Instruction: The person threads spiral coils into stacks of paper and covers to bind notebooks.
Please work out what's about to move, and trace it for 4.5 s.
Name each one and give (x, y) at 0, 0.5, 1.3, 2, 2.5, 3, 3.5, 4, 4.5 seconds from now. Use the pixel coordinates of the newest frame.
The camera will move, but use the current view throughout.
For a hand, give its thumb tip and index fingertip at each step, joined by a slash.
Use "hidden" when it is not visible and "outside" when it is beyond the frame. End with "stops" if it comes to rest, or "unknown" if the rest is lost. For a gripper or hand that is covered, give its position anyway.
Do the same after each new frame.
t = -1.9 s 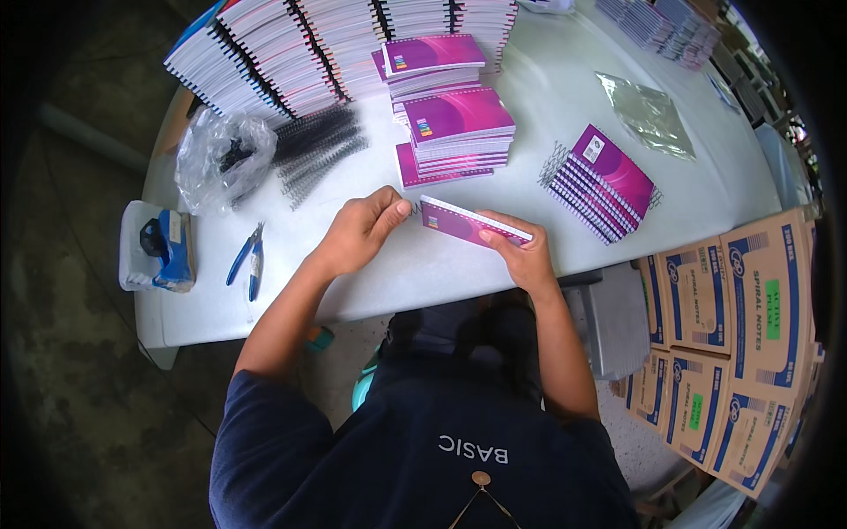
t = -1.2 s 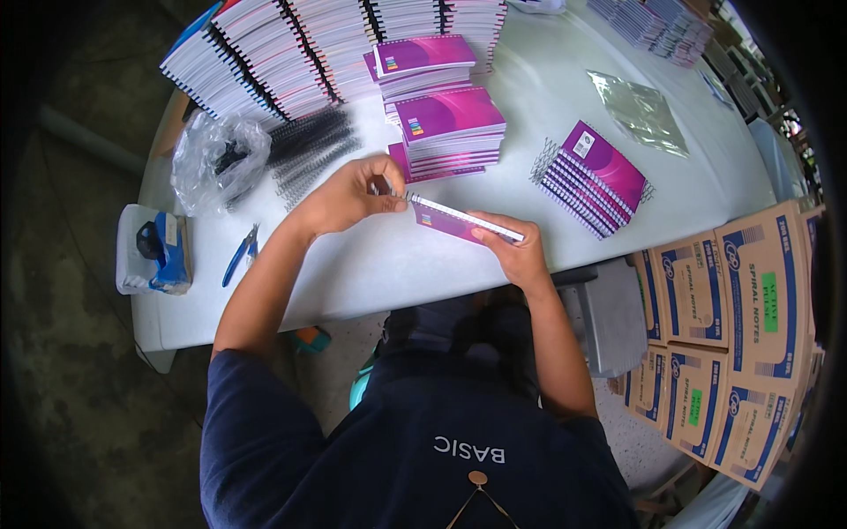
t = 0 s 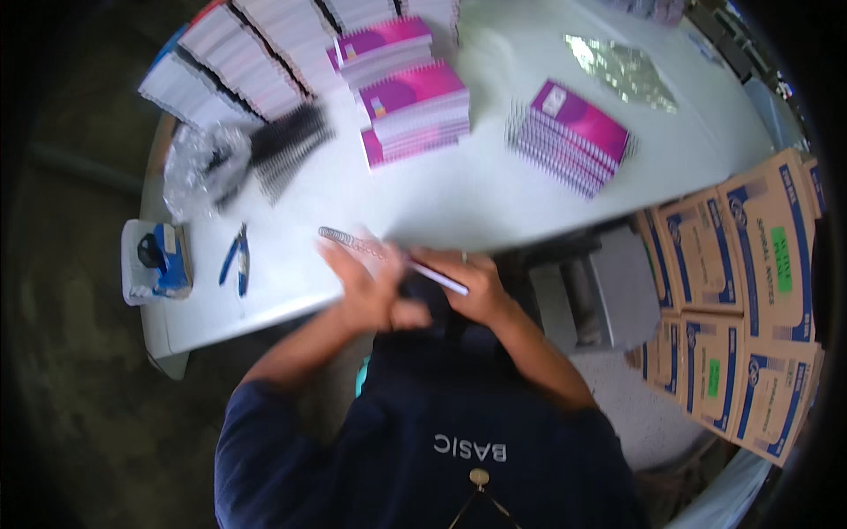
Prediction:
purple notebook: (426, 270) (443, 253) (439, 220) (449, 222) (479, 204) (605, 121) (584, 118) stops
purple notebook: (412, 90) (412, 90) (412, 90) (412, 90) (412, 90) (412, 90) (412, 90) (423, 123) (458, 191)
black spiral coil: (371, 247) (405, 221) (415, 207) (420, 204) (474, 193) (594, 143) (574, 138) stops
left hand: (423, 329)/(400, 262) (457, 330)/(447, 262) (456, 237)/(475, 215) (458, 230)/(472, 214) (479, 207)/(480, 151) (587, 135)/(593, 115) (545, 93)/(530, 97) (410, 148)/(426, 130) (315, 155)/(303, 146)
right hand: (434, 263)/(419, 246) (438, 268)/(433, 243) (442, 229)/(440, 211) (439, 226)/(436, 211) (468, 206)/(466, 189) (635, 161)/(644, 153) (608, 156)/(616, 157) (539, 177)/(518, 169) (472, 195)/(467, 168)

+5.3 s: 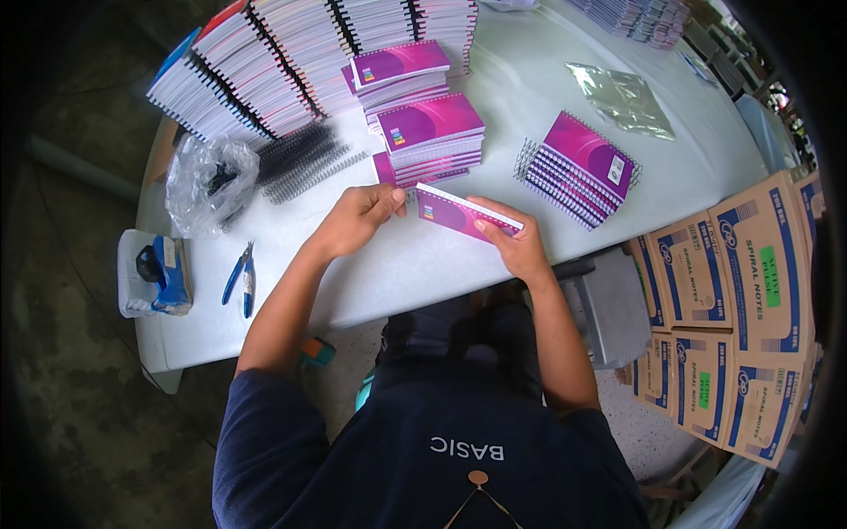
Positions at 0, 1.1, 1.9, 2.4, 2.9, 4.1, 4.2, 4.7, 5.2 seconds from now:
purple notebook: (463, 217) (454, 229) (433, 297) (439, 296) (452, 290) (455, 252) (455, 250) (547, 201) (594, 149)
black spiral coil: (401, 192) (393, 204) (371, 260) (373, 269) (420, 260) (433, 234) (432, 235) (553, 184) (586, 166)
left hand: (403, 190)/(395, 214) (411, 227)/(414, 189) (429, 324)/(381, 249) (448, 313)/(401, 223) (463, 360)/(463, 281) (471, 262)/(480, 245) (473, 263)/(483, 247) (529, 192)/(525, 162) (553, 127)/(537, 121)
right hand: (477, 223)/(468, 200) (467, 236)/(457, 217) (439, 294)/(429, 278) (447, 295)/(433, 279) (452, 289)/(457, 246) (450, 258)/(485, 194) (451, 257)/(487, 194) (563, 215)/(583, 178) (618, 186)/(634, 171)

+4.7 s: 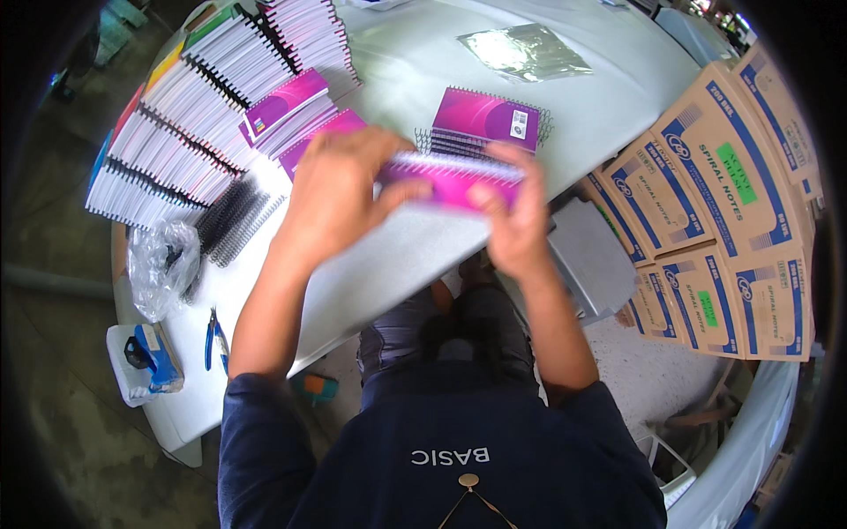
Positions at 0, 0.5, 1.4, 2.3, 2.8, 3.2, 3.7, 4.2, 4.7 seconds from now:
purple notebook: (450, 183) (501, 110) stops
purple notebook: (326, 134) (326, 134) (390, 216) (386, 226) (383, 229) (382, 237) (368, 298) (396, 307) (385, 307)
black spiral coil: (447, 164) (496, 132) stops
black spiral coil: hidden hidden hidden (320, 228) (291, 254) (307, 239) (309, 293) (315, 293) (312, 287)
left hand: (428, 180)/(413, 153) (451, 104)/(436, 103) (333, 242)/(310, 203) (313, 222)/(318, 253) (309, 214)/(304, 242) (329, 251)/(328, 214) (378, 326)/(312, 266) (412, 370)/(367, 301) (421, 349)/(367, 278)
right hand: (472, 191)/(480, 146) (536, 139)/(553, 118) (408, 215)/(392, 194) (395, 228)/(384, 211) (393, 233)/(382, 217) (391, 240)/(379, 224) (385, 293)/(361, 281) (394, 306)/(371, 296) (392, 305)/(370, 278)

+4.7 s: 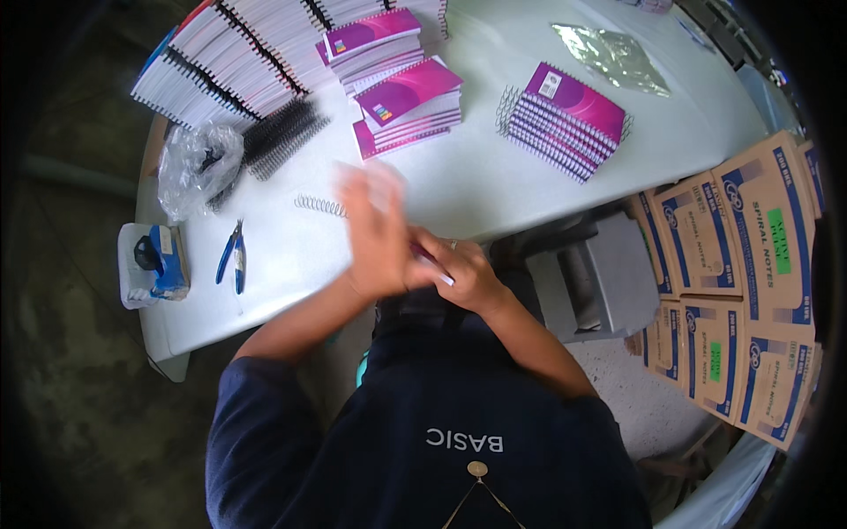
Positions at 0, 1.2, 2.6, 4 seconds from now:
purple notebook: (423, 255) (380, 253) (427, 247) (447, 198)
black spiral coil: (355, 216) (347, 242) (379, 224) (415, 186)
left hand: (449, 307)/(417, 219) (416, 135)/(409, 110) (459, 295)/(450, 213) (457, 210)/(461, 167)
right hand: (430, 255)/(419, 220) (395, 258)/(384, 244) (416, 247)/(402, 223) (444, 209)/(442, 187)

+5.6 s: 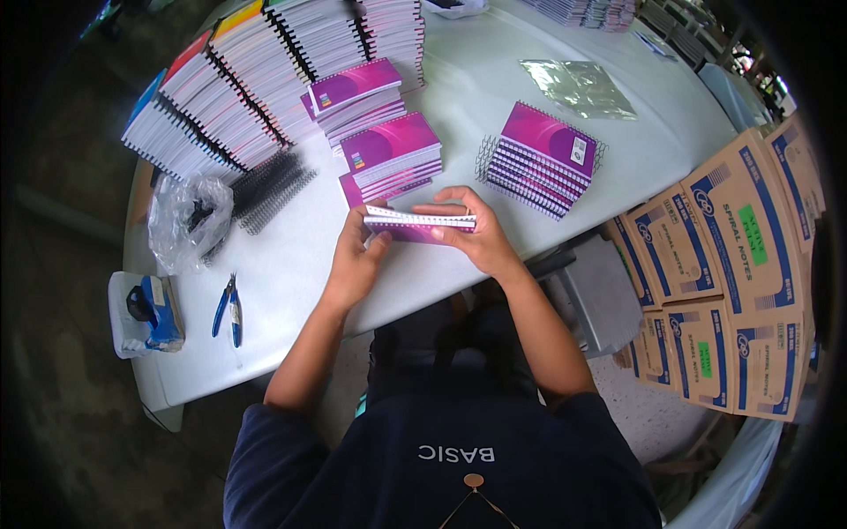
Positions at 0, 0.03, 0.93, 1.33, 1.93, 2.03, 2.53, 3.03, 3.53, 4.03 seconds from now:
purple notebook: (417, 229) (418, 227) (425, 233) (422, 234) (419, 247) (412, 253) (395, 287) (401, 305) (399, 284) (395, 268)
black spiral coil: hidden hidden (343, 220) (362, 214) (346, 230) (327, 231) (316, 257) (337, 296) (369, 269) (383, 256)
left hand: (387, 235)/(377, 203) (387, 235)/(381, 208) (332, 213)/(340, 218) (358, 215)/(354, 224) (372, 244)/(370, 222) (373, 257)/(373, 221) (406, 340)/(357, 277) (402, 314)/(336, 244) (428, 360)/(393, 283) (438, 292)/(442, 254)
right hand: (439, 228)/(437, 202) (436, 232)/(438, 206) (436, 239)/(425, 215) (435, 239)/(423, 219) (428, 250)/(418, 233) (426, 258)/(415, 241) (413, 296)/(403, 280) (410, 302)/(390, 288) (413, 295)/(397, 276) (409, 283)/(404, 266)

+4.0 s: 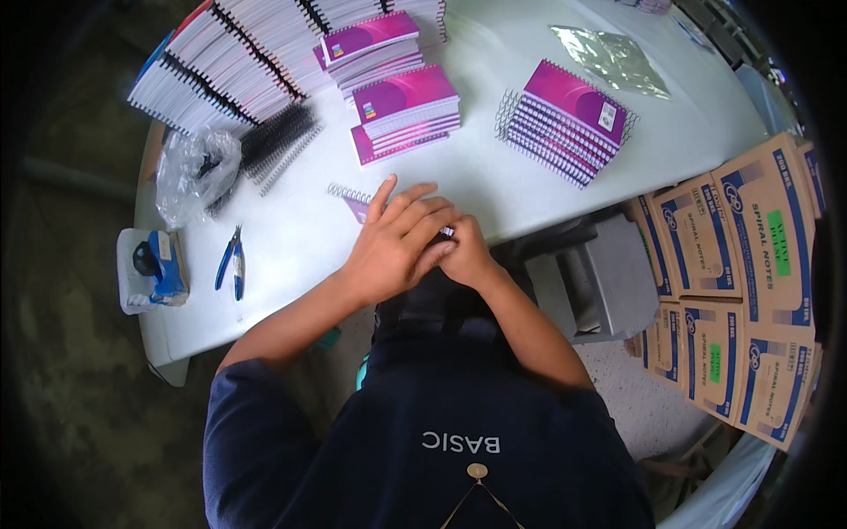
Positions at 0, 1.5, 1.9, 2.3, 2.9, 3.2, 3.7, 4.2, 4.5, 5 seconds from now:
purple notebook: (401, 222) (583, 103) stops
purple notebook: (404, 93) (404, 93) (410, 90) (446, 181) (435, 192) (436, 189) (433, 192) (424, 232) (418, 250) (422, 247)
black spiral coil: (389, 209) (573, 121) stops
black spiral coil: hidden hidden hidden hidden (320, 148) (369, 177) (344, 167) (329, 201) (343, 221) (353, 215)
left hand: (446, 251)/(452, 210) (530, 77)/(518, 79) (421, 108)/(420, 81) (394, 185)/(391, 149) (318, 148)/(321, 149) (365, 167)/(365, 194) (376, 180)/(372, 161) (417, 305)/(393, 230) (414, 305)/(372, 226) (418, 327)/(386, 250)
right hand: (416, 239)/(412, 221) (609, 136)/(629, 122) (612, 185)/(634, 160) (471, 178)/(459, 160) (448, 199)/(434, 175) (449, 195)/(435, 171) (446, 197)/(434, 177) (434, 239)/(423, 218) (425, 244)/(412, 225) (434, 253)/(414, 236)

